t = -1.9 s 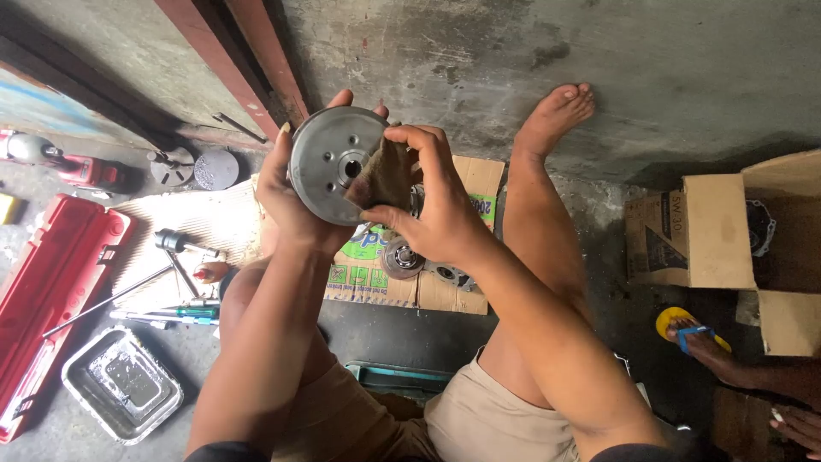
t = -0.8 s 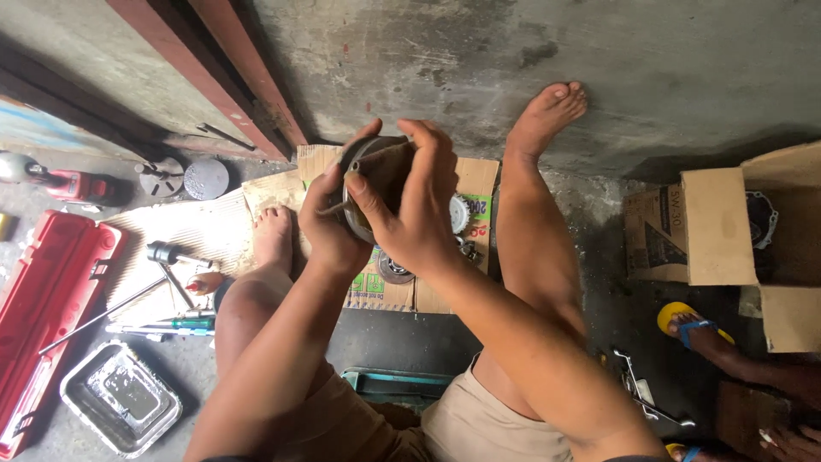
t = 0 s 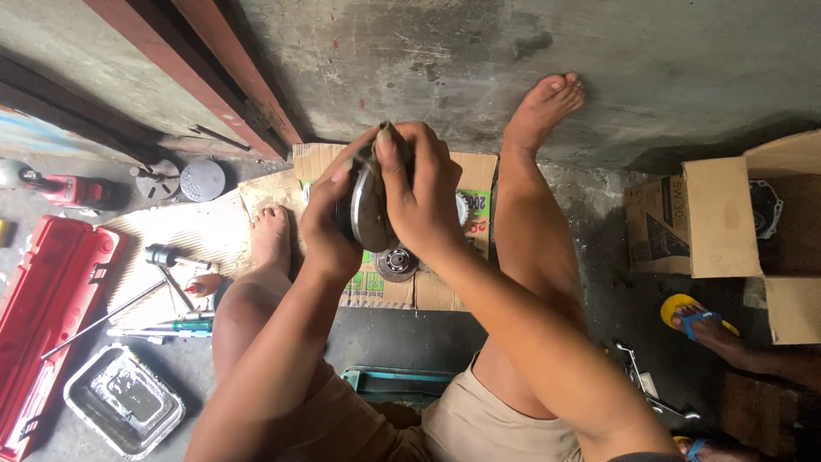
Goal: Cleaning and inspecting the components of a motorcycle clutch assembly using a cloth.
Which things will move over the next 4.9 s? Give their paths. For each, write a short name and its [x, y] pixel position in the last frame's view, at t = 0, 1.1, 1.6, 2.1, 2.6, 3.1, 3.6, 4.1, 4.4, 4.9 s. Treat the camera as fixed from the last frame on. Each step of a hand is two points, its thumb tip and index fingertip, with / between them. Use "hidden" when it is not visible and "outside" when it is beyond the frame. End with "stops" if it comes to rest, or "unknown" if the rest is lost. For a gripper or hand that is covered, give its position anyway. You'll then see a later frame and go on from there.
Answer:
round metal clutch plate assembly: [368, 199] [342, 179] [350, 182] [346, 176] [338, 177] [358, 182] [351, 181] [343, 177] [336, 178] [343, 187]
dirty olive-brown cloth: [382, 157] [354, 172] [372, 162] [335, 204] [328, 204] [368, 169] [370, 170] [334, 192] [326, 199] [372, 156]
left hand: [341, 180]/[373, 131] [301, 159]/[333, 140] [323, 170]/[359, 127] [302, 157]/[327, 121] [289, 153]/[316, 123] [331, 166]/[353, 126] [320, 166]/[343, 125] [300, 157]/[327, 127] [291, 161]/[319, 124] [312, 174]/[336, 120]
right hand: [378, 140]/[382, 143] [316, 264]/[330, 162] [350, 214]/[370, 135] [319, 270]/[338, 181] [316, 276]/[328, 189] [345, 227]/[373, 143] [342, 235]/[355, 155] [317, 265]/[337, 172] [304, 283]/[323, 188] [333, 238]/[361, 137]

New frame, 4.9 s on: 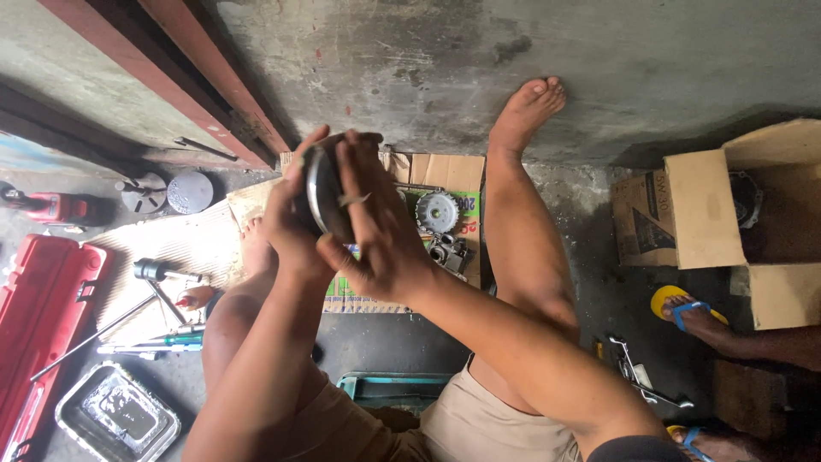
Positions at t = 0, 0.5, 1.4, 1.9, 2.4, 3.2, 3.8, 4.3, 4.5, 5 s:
round metal clutch plate assembly: [327, 193] [325, 185] [316, 183] [298, 174] [317, 175] [321, 179] [320, 177] [314, 177] [300, 172] [290, 173]
dirty olive-brown cloth: [353, 160] [345, 159] [323, 180] [326, 175] [301, 194] [311, 179] [304, 198] [338, 166] [334, 172] [296, 203]
left hand: [294, 181]/[318, 126] [306, 176]/[322, 129] [299, 175]/[308, 120] [233, 167]/[261, 122] [270, 163]/[294, 124] [287, 170]/[302, 119] [277, 161]/[294, 126] [281, 168]/[302, 120] [238, 163]/[265, 113] [216, 163]/[244, 144]
right hand: [317, 243]/[342, 142] [321, 215]/[343, 129] [310, 244]/[322, 147] [307, 238]/[331, 147] [288, 279]/[287, 182] [302, 251]/[310, 152] [294, 268]/[303, 171] [319, 212]/[339, 132] [315, 220]/[334, 142] [282, 285]/[280, 194]

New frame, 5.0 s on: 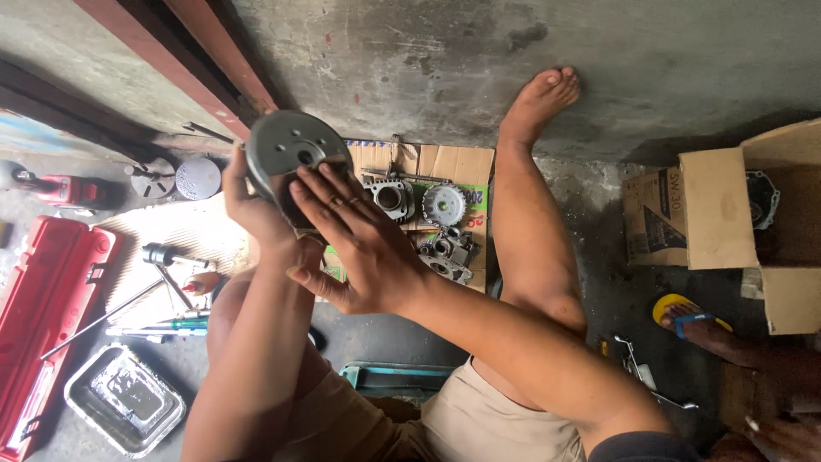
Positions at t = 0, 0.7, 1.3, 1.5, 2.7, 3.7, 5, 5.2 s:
round metal clutch plate assembly: [299, 164] [335, 175] [313, 165] [314, 168] [315, 169] [344, 188] [303, 169] [280, 171]
dirty olive-brown cloth: [305, 195] [353, 153] [315, 180] [319, 183] [334, 167] [353, 144] [320, 157] [295, 181]
left hand: [225, 152]/[253, 134] [310, 165]/[324, 113] [263, 156]/[281, 109] [265, 157]/[280, 112] [258, 168]/[278, 112] [319, 166]/[345, 120] [279, 153]/[293, 117] [242, 150]/[264, 121]
right hand: [290, 277]/[290, 185] [340, 182]/[352, 110] [298, 256]/[313, 161] [306, 234]/[315, 153] [317, 224]/[330, 147] [358, 165]/[352, 119] [311, 206]/[321, 139] [287, 235]/[292, 153]

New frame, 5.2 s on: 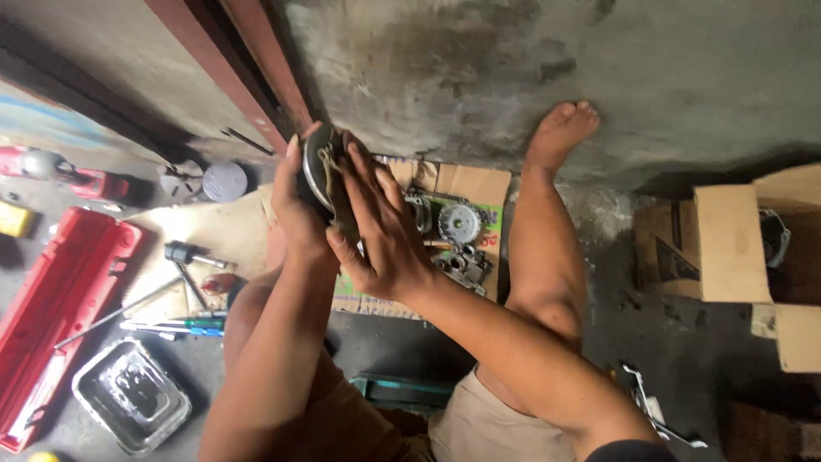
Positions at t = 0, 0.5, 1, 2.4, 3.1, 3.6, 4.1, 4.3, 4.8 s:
round metal clutch plate assembly: [318, 175] [314, 188] [320, 193] [324, 181] [337, 192] stops
dirty olive-brown cloth: [337, 186] [319, 165] [329, 183] [334, 185] [358, 195] [356, 200] [338, 204] [349, 193] [361, 188]
left hand: [286, 152]/[307, 126] [287, 157]/[306, 143] [292, 160]/[312, 137] [281, 164]/[298, 128] [315, 168]/[324, 126] [311, 164]/[322, 127] [309, 163]/[320, 132] [307, 164]/[314, 130] [334, 166]/[329, 128]
right hand: [326, 236]/[336, 159] [317, 227]/[307, 163] [332, 241]/[322, 175] [334, 247]/[325, 183] [364, 202]/[358, 182] [368, 202]/[365, 194] [345, 211]/[332, 194] [358, 207]/[349, 181] [367, 203]/[364, 170]

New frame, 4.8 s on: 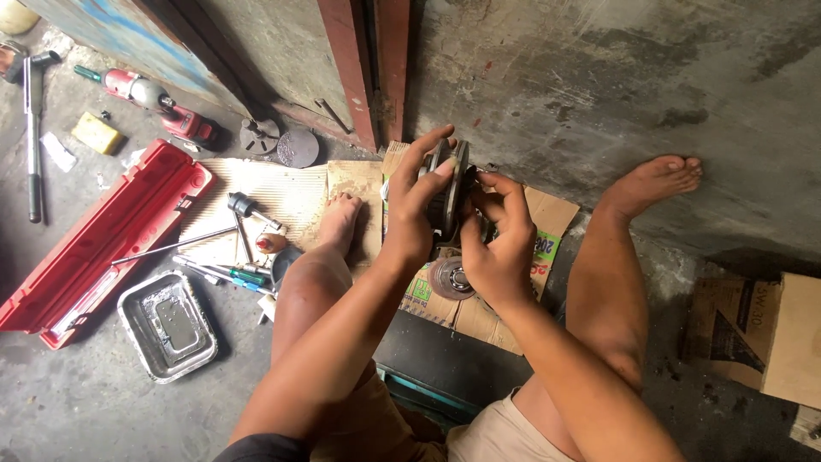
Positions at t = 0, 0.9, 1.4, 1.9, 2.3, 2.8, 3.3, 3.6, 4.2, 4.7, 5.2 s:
dirty olive-brown cloth: [468, 195] [464, 198] [470, 198] [461, 203] [463, 207] [453, 201] [461, 198] [451, 206] stops
left hand: [453, 168]/[453, 127] [437, 166]/[443, 129] [452, 169]/[457, 125] [427, 160]/[442, 135] [427, 161]/[450, 125] [408, 156]/[432, 116] [420, 165]/[438, 122] [412, 165]/[431, 123] stops
right hand: [470, 211]/[477, 178] [466, 202]/[469, 175] [472, 202]/[480, 175] [471, 202]/[470, 183] [479, 198]/[482, 188] [460, 211]/[464, 191] [471, 196]/[475, 169] [460, 209]/[461, 183] [459, 207]/[465, 176] [462, 206]/[469, 169] [461, 201]/[464, 159]

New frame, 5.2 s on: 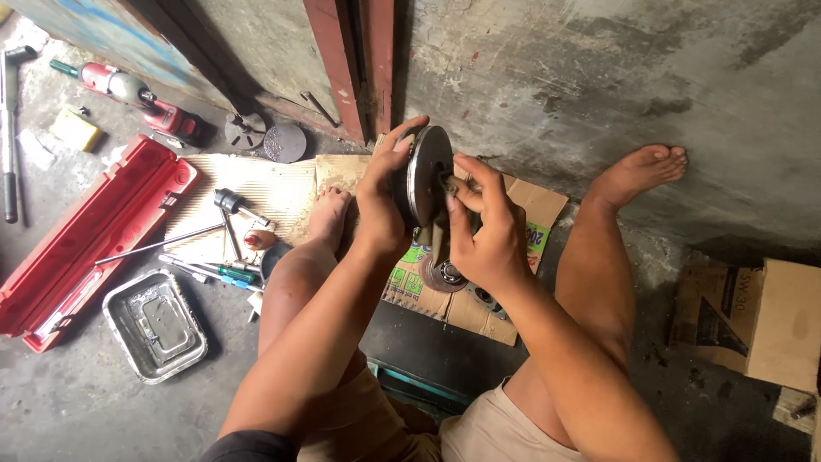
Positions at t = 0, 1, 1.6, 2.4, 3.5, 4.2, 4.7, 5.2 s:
round metal clutch plate assembly: [427, 177] [434, 179] [432, 179] [427, 179] [421, 176] [389, 146] [396, 183] [384, 183]
dirty olive-brown cloth: [443, 200] [450, 198] [446, 198] [440, 195] [448, 161] [414, 138] [404, 165] [392, 156]
left hand: [403, 155]/[420, 117] [410, 153]/[430, 119] [401, 153]/[423, 119] [396, 151]/[422, 113] [398, 154]/[423, 118] [362, 115]/[394, 103] [383, 130]/[402, 118] [358, 145]/[374, 119]
right hand: [453, 195]/[456, 153] [462, 192]/[476, 156] [453, 197]/[464, 151] [450, 202]/[455, 161] [433, 209]/[439, 144] [413, 188]/[399, 126] [390, 232]/[395, 150] [359, 252]/[370, 158]

